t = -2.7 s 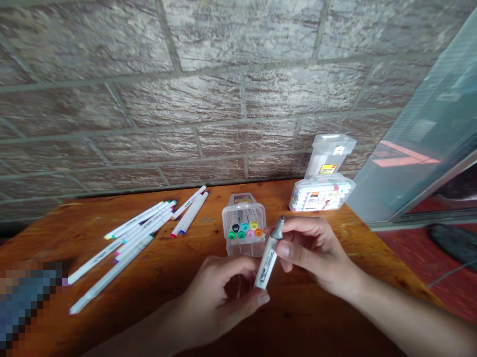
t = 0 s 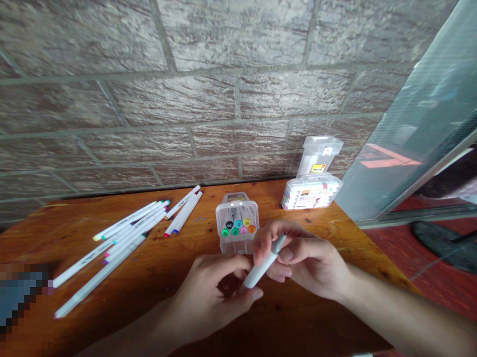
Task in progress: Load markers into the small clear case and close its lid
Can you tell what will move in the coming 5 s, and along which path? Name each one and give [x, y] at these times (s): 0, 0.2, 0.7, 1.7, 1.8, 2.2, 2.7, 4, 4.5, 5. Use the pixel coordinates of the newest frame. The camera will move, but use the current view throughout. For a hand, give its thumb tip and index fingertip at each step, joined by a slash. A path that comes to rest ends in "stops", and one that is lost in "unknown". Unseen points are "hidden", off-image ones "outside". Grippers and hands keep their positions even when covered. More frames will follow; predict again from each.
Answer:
white marker with gray tip: [264, 264] [264, 261] [264, 261] [260, 258] [260, 257] [261, 258] [261, 261] [263, 264] [262, 260] [259, 255]
left hand: [255, 289]/[255, 287] [256, 290]/[262, 285] [256, 290]/[262, 285] [258, 292]/[246, 292] [259, 293]/[247, 290] [258, 290]/[247, 285] [258, 290]/[244, 290] [259, 296]/[252, 296] [256, 293]/[266, 287] [258, 289]/[265, 286]
right hand: [285, 263]/[273, 254] [285, 260]/[272, 252] [283, 251]/[266, 247] [276, 239]/[259, 228] [276, 243]/[259, 228] [282, 236]/[260, 232] [278, 243]/[262, 238] [279, 246]/[262, 241] [272, 248]/[257, 234] [268, 244]/[252, 229]

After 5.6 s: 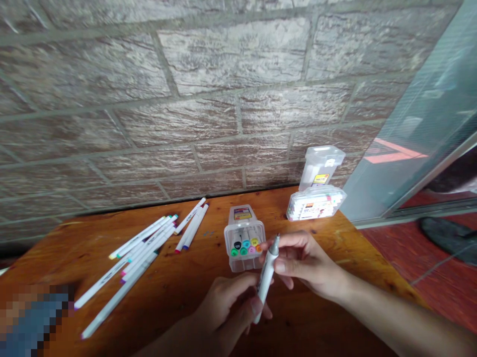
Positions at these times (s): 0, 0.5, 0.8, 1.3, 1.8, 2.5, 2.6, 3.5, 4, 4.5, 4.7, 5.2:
white marker with gray tip: [267, 275] [267, 275] [268, 268] [273, 260] [303, 274] [252, 250] [249, 250] [247, 237] [247, 238] [243, 236] [243, 236] hidden
left hand: [266, 301]/[278, 293] [267, 308]/[268, 295] [264, 307]/[262, 295] [236, 272]/[252, 266] [224, 266]/[236, 259] [210, 247]/[221, 245] [212, 247]/[222, 245] [217, 247]/[226, 242] [221, 249]/[226, 245] stops
right hand: [276, 268]/[261, 251] [277, 260]/[262, 245] [280, 255]/[270, 242] [290, 270]/[282, 251] [328, 293]/[320, 277] [266, 267]/[251, 252] [262, 262]/[249, 249] [256, 243]/[248, 233] [254, 245]/[248, 234] [255, 244]/[245, 233] [252, 246]/[245, 234] [262, 245]/[254, 241]

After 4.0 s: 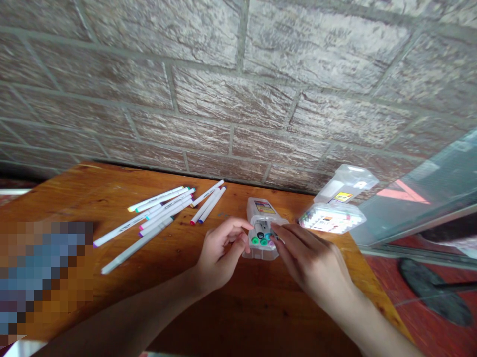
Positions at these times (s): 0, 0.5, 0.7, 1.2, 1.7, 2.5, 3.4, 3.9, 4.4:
left hand: [248, 234]/[252, 232] [249, 235]/[253, 232] [249, 235]/[254, 233] [248, 236]/[253, 233] [240, 223]/[242, 221] [254, 244]/[259, 230] [249, 237]/[256, 228] [245, 229]/[250, 220] [243, 228]/[250, 220]
right hand: [279, 240]/[272, 229] [278, 240]/[269, 227] [277, 240]/[271, 227] [289, 242]/[285, 237] [303, 229]/[302, 242] [294, 237]/[288, 240] [294, 238]/[286, 237] [289, 235]/[281, 233] [283, 229]/[276, 231]

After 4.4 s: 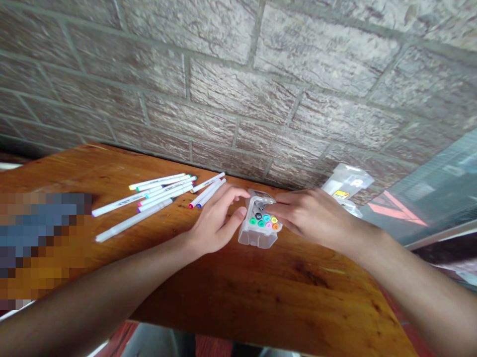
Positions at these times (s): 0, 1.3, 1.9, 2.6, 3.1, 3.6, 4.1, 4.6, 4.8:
right hand: [280, 214]/[274, 216] [281, 210]/[278, 217] [281, 210]/[280, 218] [279, 211]/[277, 219] [272, 215]/[275, 214] [273, 207]/[271, 216] [278, 210]/[275, 215] [276, 209]/[271, 214] [273, 212]/[272, 216]

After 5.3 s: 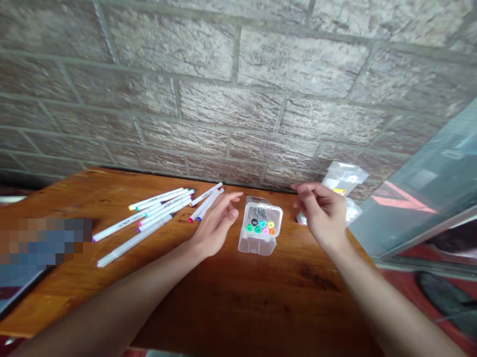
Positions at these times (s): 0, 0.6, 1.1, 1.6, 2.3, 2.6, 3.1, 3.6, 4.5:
left hand: [238, 209]/[243, 197] [243, 218]/[250, 198] [248, 220]/[251, 199] [249, 223]/[253, 199] [249, 222]/[252, 200] stops
right hand: [302, 187]/[294, 192] [293, 211]/[291, 215] [290, 226]/[281, 219] [267, 237]/[258, 226] [268, 229]/[260, 216] [266, 230]/[261, 218] [267, 234]/[263, 222] [268, 235]/[262, 222] [280, 230]/[274, 225]

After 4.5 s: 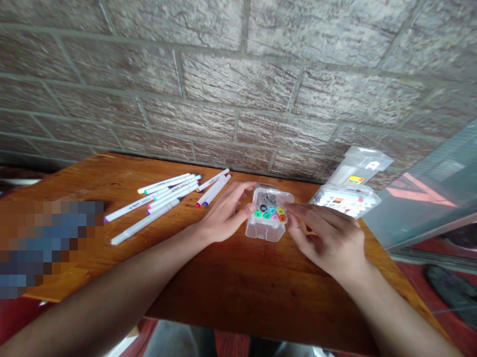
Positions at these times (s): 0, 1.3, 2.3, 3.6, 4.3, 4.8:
small clear marker case with hinged lid: [268, 210] [269, 209] [264, 210] [264, 199] [267, 201] [261, 199]
left hand: [256, 204]/[259, 187] [251, 204]/[256, 182] [254, 217]/[262, 183] [270, 224]/[257, 186] [276, 230]/[260, 194] [270, 227]/[259, 193]
right hand: [290, 216]/[284, 211] [297, 205]/[297, 194] [283, 237]/[264, 209] [327, 217]/[300, 183] [273, 200]/[272, 162] [265, 200]/[256, 160]

